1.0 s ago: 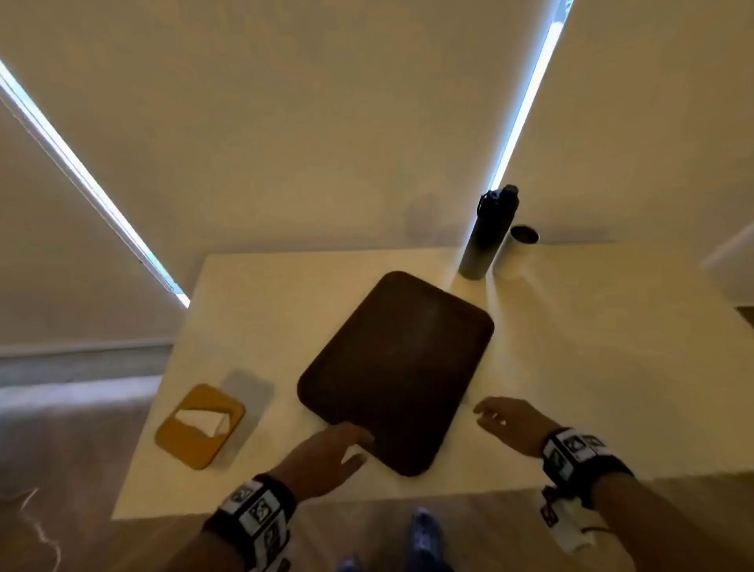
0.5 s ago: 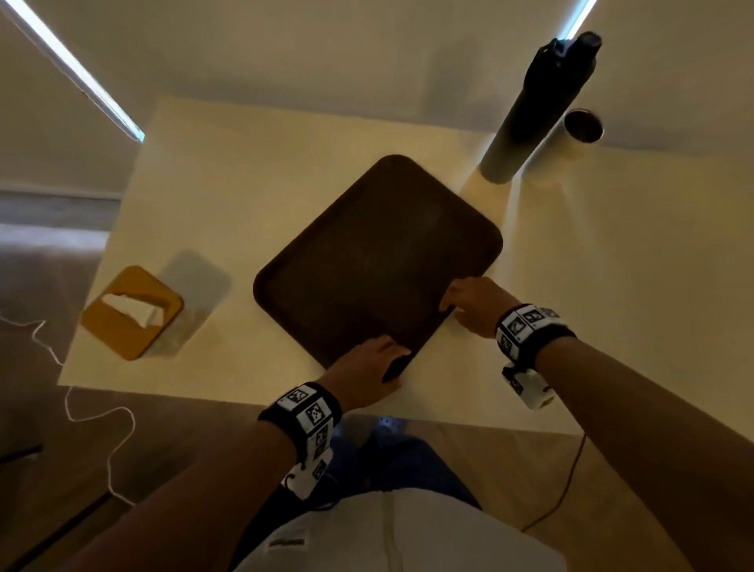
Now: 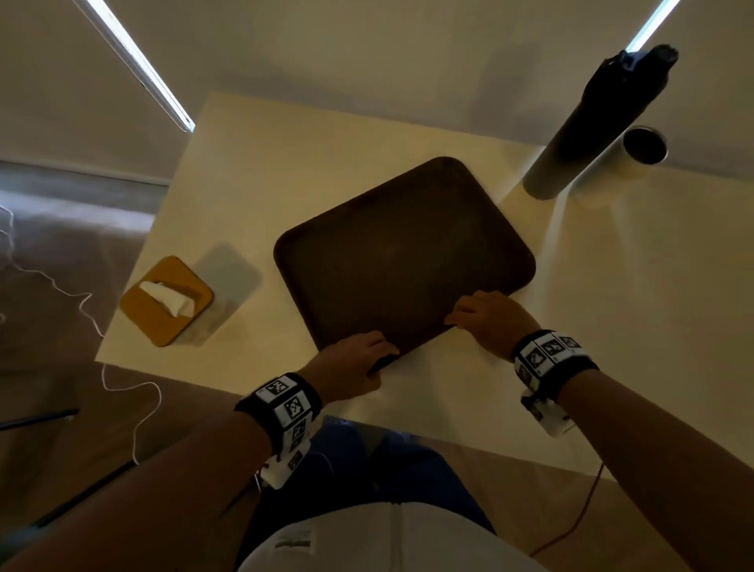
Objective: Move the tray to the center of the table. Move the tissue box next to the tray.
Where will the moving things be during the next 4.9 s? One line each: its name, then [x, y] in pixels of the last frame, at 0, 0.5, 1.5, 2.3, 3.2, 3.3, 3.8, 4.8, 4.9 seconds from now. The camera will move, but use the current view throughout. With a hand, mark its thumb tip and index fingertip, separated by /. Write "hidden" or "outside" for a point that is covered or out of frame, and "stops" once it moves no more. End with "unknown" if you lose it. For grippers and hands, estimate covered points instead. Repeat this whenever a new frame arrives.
dark brown tray: [403, 262] [390, 225] [393, 205] [394, 199] [401, 199] stops
tissue box with orange lid: [167, 301] [167, 301] [167, 301] [167, 301] [167, 301] [167, 301] [167, 301] [218, 125] [221, 122]
left hand: [378, 374]/[396, 349] [314, 294]/[338, 289] [279, 234]/[283, 208] [279, 223]/[285, 197] [146, 271]/[143, 250] [128, 283]/[127, 262] [122, 302]/[138, 290] [187, 115]/[200, 124] [191, 115]/[203, 122]
right hand: [476, 328]/[451, 322] [412, 303]/[395, 292] [496, 271]/[505, 257] [495, 271]/[496, 256] [257, 276]/[255, 259] [223, 284]/[228, 271] [206, 294]/[211, 288] [254, 121]/[245, 126] [257, 121]/[248, 127]

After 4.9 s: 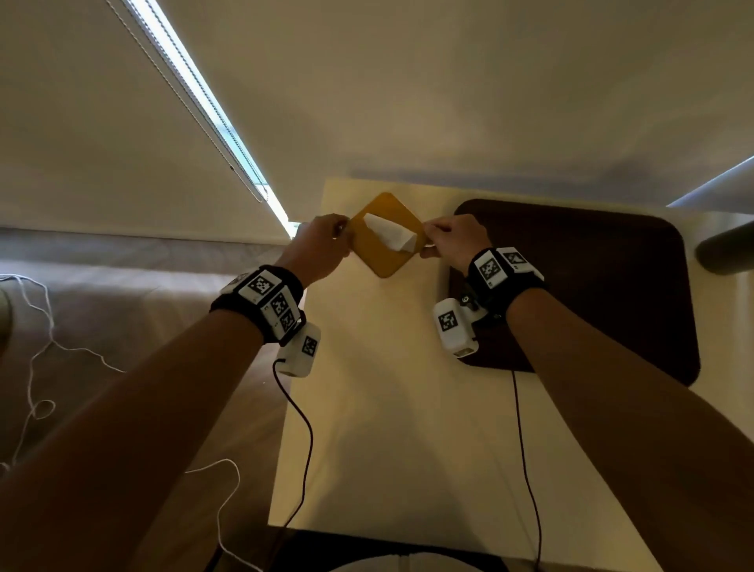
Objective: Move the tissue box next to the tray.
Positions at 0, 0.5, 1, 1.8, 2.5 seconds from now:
tissue box with orange lid: [386, 235] [386, 233] [383, 211] stops
left hand: [349, 229]/[353, 229] [354, 214]/[356, 209] [351, 226]/[351, 207] [358, 228]/[358, 206] [358, 228]/[361, 208]
right hand: [424, 228]/[416, 237] [403, 262]/[409, 263] [412, 226]/[399, 223] [418, 228]/[410, 213] [416, 229]/[411, 216]

